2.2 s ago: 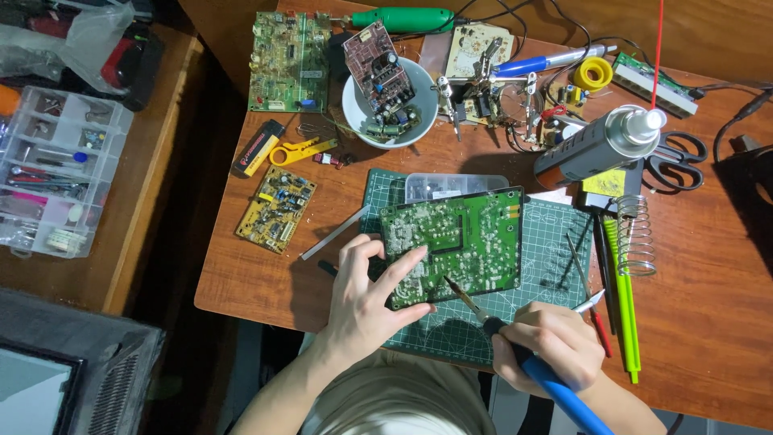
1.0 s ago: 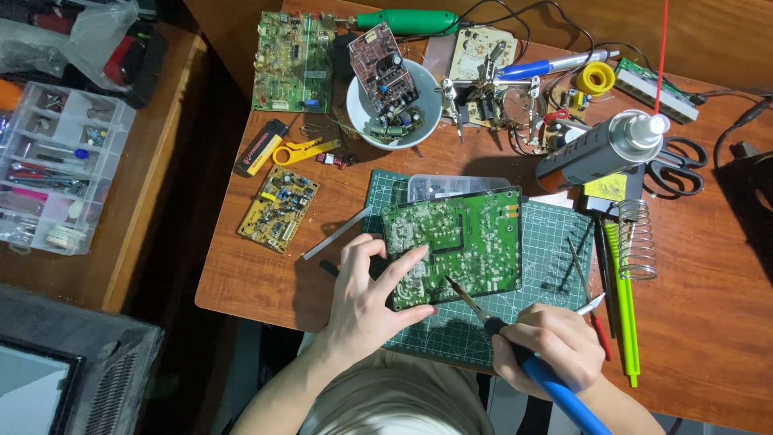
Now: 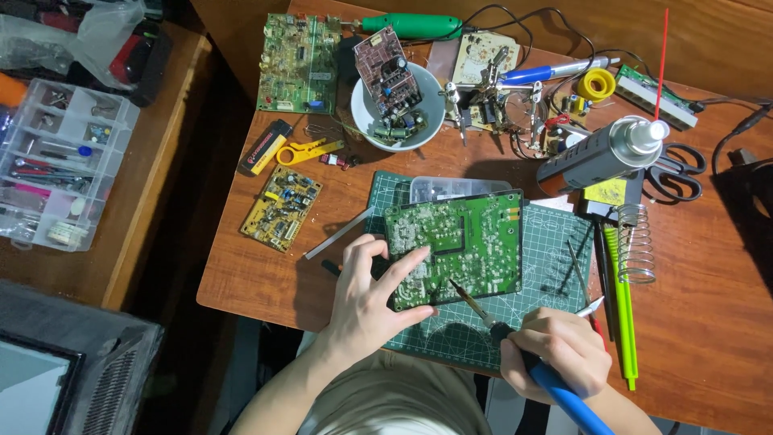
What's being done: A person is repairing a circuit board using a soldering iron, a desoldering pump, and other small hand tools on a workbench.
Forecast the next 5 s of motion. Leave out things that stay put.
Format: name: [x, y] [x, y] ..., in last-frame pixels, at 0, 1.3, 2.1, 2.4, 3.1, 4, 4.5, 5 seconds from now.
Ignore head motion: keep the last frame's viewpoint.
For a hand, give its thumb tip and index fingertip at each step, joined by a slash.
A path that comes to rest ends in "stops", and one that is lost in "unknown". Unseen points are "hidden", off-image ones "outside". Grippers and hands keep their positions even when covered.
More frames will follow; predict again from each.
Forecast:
blue-handled soldering iron: [540, 372] [534, 373] [540, 373] [534, 373] [565, 371] [611, 366] [586, 367] [573, 396]
left hand: [432, 306]/[422, 252] [432, 306]/[423, 252] [434, 307]/[422, 250] [433, 305]/[420, 248] [432, 302]/[419, 247] [428, 318]/[411, 254] [427, 313]/[405, 260] [442, 302]/[423, 254]
right hand: [504, 336]/[512, 345] [500, 338]/[507, 346] [510, 332]/[514, 347] [504, 337]/[511, 350] [548, 343]/[547, 354] [579, 327]/[576, 334] [563, 331]/[565, 333] [565, 362]/[551, 369]

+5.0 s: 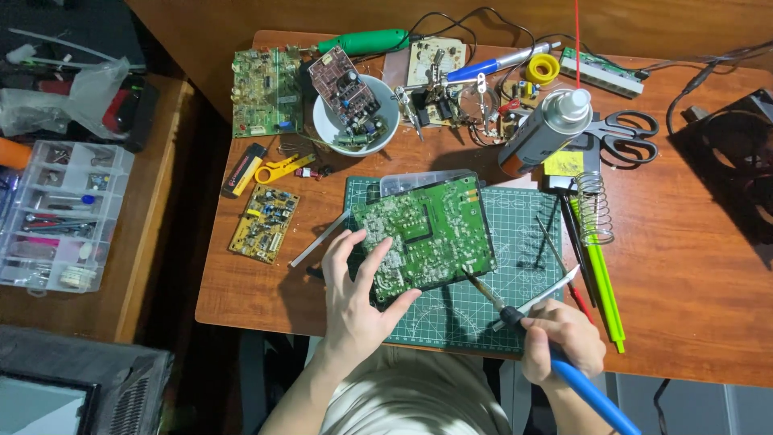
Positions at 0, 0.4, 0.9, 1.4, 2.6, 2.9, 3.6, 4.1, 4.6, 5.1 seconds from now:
blue-handled soldering iron: [550, 359] [535, 353] [540, 356] [538, 356] [561, 361] [549, 356] [549, 359] [546, 359] [552, 363] [552, 361]
right hand: [536, 327]/[528, 337] [515, 326]/[512, 331] [522, 330]/[516, 338] [522, 329]/[516, 336] [548, 332]/[537, 334] [535, 326]/[525, 330] [536, 333]/[527, 339] [530, 331]/[520, 335] [539, 336]/[528, 335] [541, 333]/[529, 332]

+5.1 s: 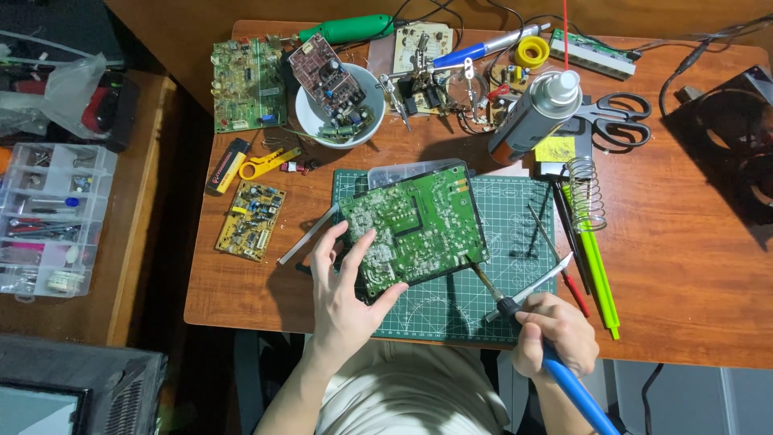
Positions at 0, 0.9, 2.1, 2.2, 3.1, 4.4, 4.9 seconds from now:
blue-handled soldering iron: [545, 352] [551, 350] [558, 346] [558, 347] [625, 361] [605, 276] [605, 276]
left hand: [405, 283]/[373, 236] [405, 283]/[373, 236] [405, 284]/[372, 235] [404, 284]/[373, 235] [424, 274]/[411, 243] [424, 275]/[415, 239] [344, 257]/[323, 232]
right hand: [533, 323]/[521, 322] [536, 321]/[525, 324] [548, 313]/[536, 317] [548, 317]/[536, 317] [628, 330]/[613, 323] [530, 268]/[543, 280] [496, 287]/[512, 308]

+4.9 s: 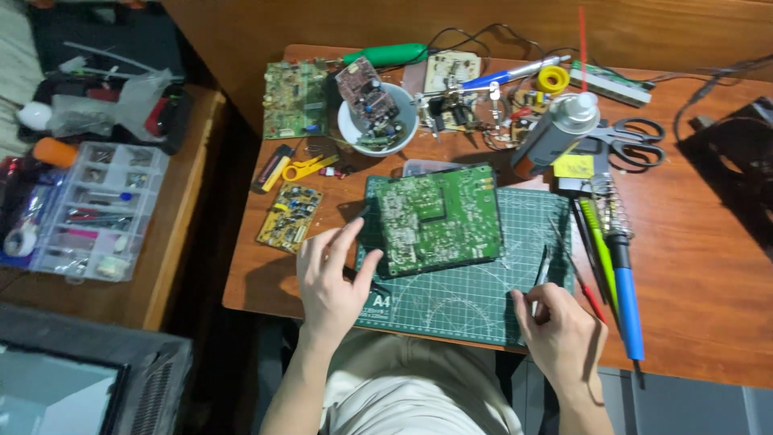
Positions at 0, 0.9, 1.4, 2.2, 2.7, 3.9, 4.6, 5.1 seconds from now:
silver craft knife: [540, 282] [529, 268] [510, 315] [509, 349] [496, 356] [493, 354] [493, 350] [489, 349]
left hand: [378, 249]/[362, 224] [373, 276]/[390, 263] [453, 293]/[456, 293] [460, 296]/[454, 298] stops
right hand: [515, 290]/[531, 310] [533, 279]/[540, 282] [511, 315]/[507, 301] [487, 319]/[501, 337] [474, 323]/[487, 339] [474, 324]/[484, 335] [478, 322]/[484, 335] [474, 312]/[483, 329]

